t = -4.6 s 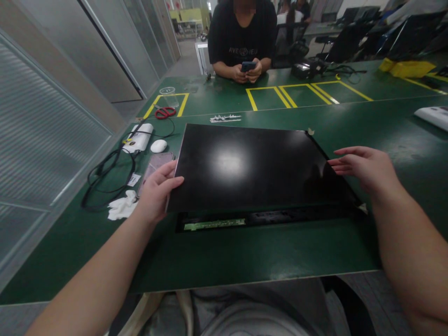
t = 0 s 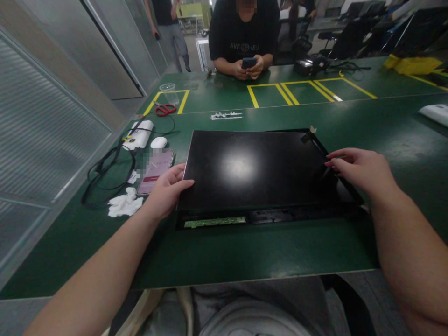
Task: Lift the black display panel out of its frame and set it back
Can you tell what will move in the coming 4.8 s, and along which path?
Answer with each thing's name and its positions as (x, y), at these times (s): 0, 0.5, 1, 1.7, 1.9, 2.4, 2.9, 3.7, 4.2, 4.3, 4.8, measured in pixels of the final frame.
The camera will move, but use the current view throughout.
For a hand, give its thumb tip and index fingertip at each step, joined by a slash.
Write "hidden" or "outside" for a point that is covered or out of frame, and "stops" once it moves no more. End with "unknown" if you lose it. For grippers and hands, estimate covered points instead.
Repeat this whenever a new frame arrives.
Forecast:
left hand: (197, 183)/(198, 167) (199, 184)/(195, 166) (197, 184)/(190, 164) (196, 183)/(190, 164) (196, 184)/(190, 163) (197, 184)/(189, 164) (195, 175)/(190, 167) (198, 180)/(196, 172) (197, 180)/(195, 171) stops

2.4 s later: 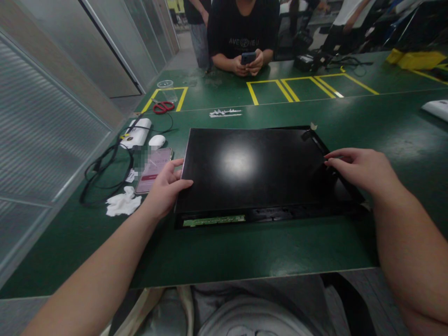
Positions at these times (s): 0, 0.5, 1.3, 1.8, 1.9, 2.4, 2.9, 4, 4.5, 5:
left hand: (196, 183)/(188, 162) (193, 174)/(189, 165) (197, 179)/(195, 171) (196, 178)/(194, 169) (196, 178)/(194, 169) (197, 180)/(196, 167) (206, 191)/(208, 173) (206, 208)/(216, 203) (204, 208)/(213, 202) (205, 209)/(216, 206)

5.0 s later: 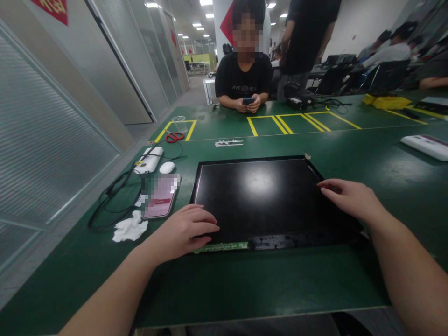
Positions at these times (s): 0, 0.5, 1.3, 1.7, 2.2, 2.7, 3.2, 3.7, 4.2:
left hand: (209, 235)/(220, 232) (209, 234)/(219, 233) (204, 212)/(199, 193) (204, 211)/(199, 191) (195, 206)/(200, 194) (197, 201)/(197, 187) (201, 202)/(191, 188) (195, 195)/(187, 183) (197, 201)/(186, 182)
right hand: (322, 189)/(319, 188) (322, 189)/(319, 188) (330, 183)/(326, 182) (319, 194)/(316, 185) (319, 194)/(316, 185) (320, 194)/(318, 184) stops

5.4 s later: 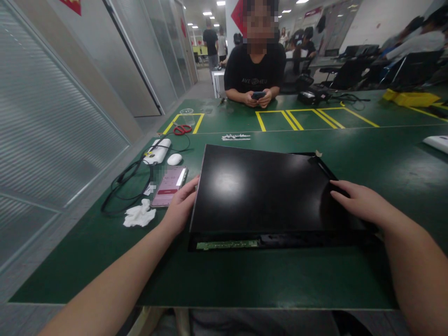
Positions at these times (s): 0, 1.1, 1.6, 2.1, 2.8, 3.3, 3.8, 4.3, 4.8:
black display panel: (268, 189) (268, 189) (270, 184) (270, 184) (281, 171) (304, 175) (376, 156) (397, 158) (389, 160)
right hand: (331, 191)/(327, 184) (331, 190)/(328, 183) (334, 181)/(339, 177) (337, 179)/(336, 187) (376, 172)/(351, 160) (442, 172)/(433, 161) (431, 173)/(437, 172) (435, 177)/(437, 173) (407, 179)/(416, 176)

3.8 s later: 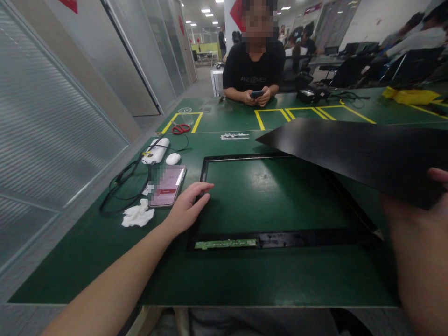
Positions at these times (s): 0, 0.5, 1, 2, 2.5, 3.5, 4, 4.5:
black display panel: (374, 154) (395, 156) (387, 158) (372, 156) (371, 156) (370, 146) (295, 164) (263, 179)
left hand: (209, 194)/(214, 188) (212, 201)/(218, 195) (213, 204)/(220, 198) (214, 205)/(220, 201) (215, 207)/(221, 202) (211, 198)/(213, 189) (180, 173)/(200, 176) (181, 185)/(191, 170)
right hand: (430, 170)/(435, 170) (433, 174)/(435, 171) (406, 177)/(415, 174) (382, 181)/(390, 175) (382, 181)/(391, 175) (409, 173)/(420, 166) (385, 174)/(390, 175) unknown

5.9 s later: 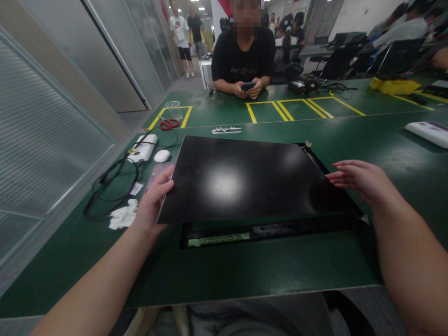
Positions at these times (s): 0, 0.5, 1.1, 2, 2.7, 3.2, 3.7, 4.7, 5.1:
left hand: (177, 181)/(181, 168) (182, 183)/(185, 171) (186, 185)/(187, 173) (189, 187)/(187, 173) (195, 189)/(192, 175) (194, 189)/(193, 176) (195, 191)/(192, 177) stops

